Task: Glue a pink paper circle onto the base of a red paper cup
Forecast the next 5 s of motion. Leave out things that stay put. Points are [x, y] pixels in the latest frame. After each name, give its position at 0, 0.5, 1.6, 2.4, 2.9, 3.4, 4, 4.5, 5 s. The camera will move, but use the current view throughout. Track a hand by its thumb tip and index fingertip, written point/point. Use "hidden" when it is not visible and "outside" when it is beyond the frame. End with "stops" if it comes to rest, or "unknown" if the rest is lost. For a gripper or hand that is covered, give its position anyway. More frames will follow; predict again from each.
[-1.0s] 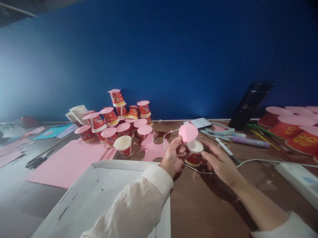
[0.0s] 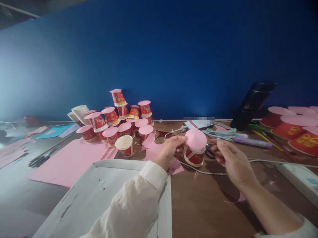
pink paper circle: [196, 139] [199, 144] stops
left hand: [189, 136]/[183, 143] [193, 141]/[185, 147] [193, 139]/[186, 148] [194, 142]/[188, 148] [196, 142]/[189, 148] [197, 147]/[190, 148] [200, 147]/[186, 142] [200, 149]/[189, 143] [199, 150]/[193, 133]
right hand: [217, 139]/[210, 143] [208, 143]/[210, 155] [204, 145]/[207, 154] [203, 148]/[208, 156] [203, 148]/[209, 156] [204, 147]/[209, 156] [199, 147]/[202, 137] [197, 148]/[201, 138] [199, 150]/[201, 134]

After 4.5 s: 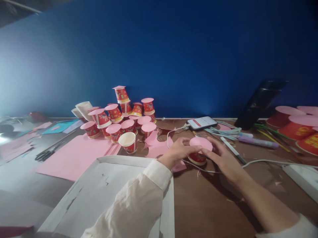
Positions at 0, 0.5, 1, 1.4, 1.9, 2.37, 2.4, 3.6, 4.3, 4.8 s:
left hand: [204, 148]/[192, 141] [203, 148]/[196, 132] [202, 149]/[201, 138] [200, 148]/[201, 138] [199, 148]/[199, 138] [198, 147]/[199, 138] [198, 146]/[199, 138] [189, 137]/[189, 131] [191, 140]/[189, 132] [191, 141]/[194, 133]
right hand: [201, 147]/[204, 137] [203, 148]/[205, 132] [201, 149]/[199, 137] [200, 149]/[199, 137] [199, 150]/[199, 137] [198, 147]/[198, 135] [198, 147]/[197, 135] [214, 141]/[212, 135] [209, 142]/[210, 134] [209, 141]/[209, 134]

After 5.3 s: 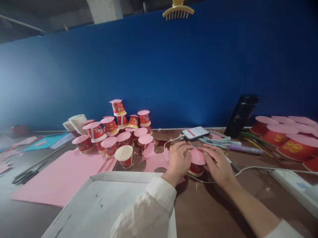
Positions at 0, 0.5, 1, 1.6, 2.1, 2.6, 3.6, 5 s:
left hand: [187, 151]/[194, 148] [188, 151]/[195, 148] [187, 151]/[195, 148] [187, 152]/[192, 148] [189, 151]/[188, 144] [197, 160]/[188, 139] [198, 156]/[193, 142] [194, 156]/[193, 146]
right hand: [204, 153]/[197, 148] [204, 153]/[196, 148] [204, 153]/[197, 148] [204, 153]/[200, 148] [204, 153]/[203, 145] [199, 159]/[203, 144] [199, 159]/[202, 142] [197, 159]/[195, 147]

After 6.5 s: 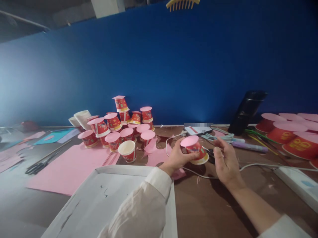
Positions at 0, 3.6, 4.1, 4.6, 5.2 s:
pink paper circle: [189, 141] [78, 131] stops
red paper cup: [195, 151] [79, 136] stops
pink paper sheet with cutouts: [160, 157] [160, 157] [160, 157] [169, 159] [165, 156]
right hand: [215, 149]/[216, 137] [212, 150]/[210, 146] [194, 171]/[188, 161] [195, 165]/[187, 160] [198, 158]/[192, 152]

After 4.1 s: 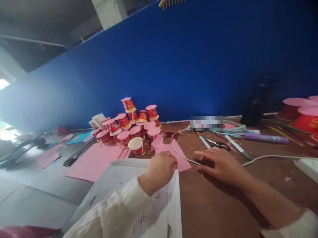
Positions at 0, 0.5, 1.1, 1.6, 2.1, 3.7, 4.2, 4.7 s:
pink paper sheet with cutouts: [175, 154] [172, 151] [170, 149] [197, 171] [206, 191] [212, 190] stops
small pink paper scrap: hidden hidden hidden hidden [198, 146] [253, 193] stops
left hand: [174, 163]/[175, 167] [184, 169]/[183, 171] [181, 163]/[182, 163] [213, 212]/[212, 214] outside [202, 152]/[199, 152] [188, 146]/[189, 151] [141, 143]/[143, 146]
right hand: [200, 164]/[194, 154] [201, 158]/[194, 153] [204, 151]/[199, 146] [203, 151]/[199, 146] [212, 153]/[201, 145] [256, 140]/[272, 131] [244, 138]/[254, 132] [243, 140]/[243, 134]

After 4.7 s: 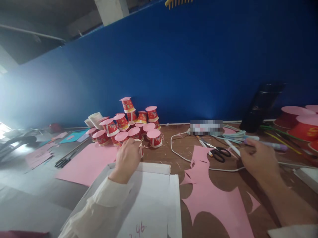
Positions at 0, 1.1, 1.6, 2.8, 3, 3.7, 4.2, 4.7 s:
red paper cup: [137, 147] [191, 133] [186, 130] [190, 132] [190, 132] [189, 131] [186, 136] [181, 138]
white marker with orange end: [203, 143] [203, 143] [203, 143] [203, 143] [208, 146] [235, 127] [240, 147] [236, 147]
left hand: [140, 146]/[142, 149] [192, 143]/[194, 147] [187, 141]/[190, 144] [190, 143]/[192, 149] [190, 143]/[193, 147] [189, 143]/[191, 145] [187, 144]/[186, 144] [182, 142]/[185, 146]
right hand: [243, 146]/[242, 139] [240, 143]/[238, 140] [235, 150]/[239, 150] [212, 151]/[215, 154] [218, 154]/[222, 157] [235, 140]/[232, 139] [216, 148]/[215, 148] [218, 146]/[214, 149]

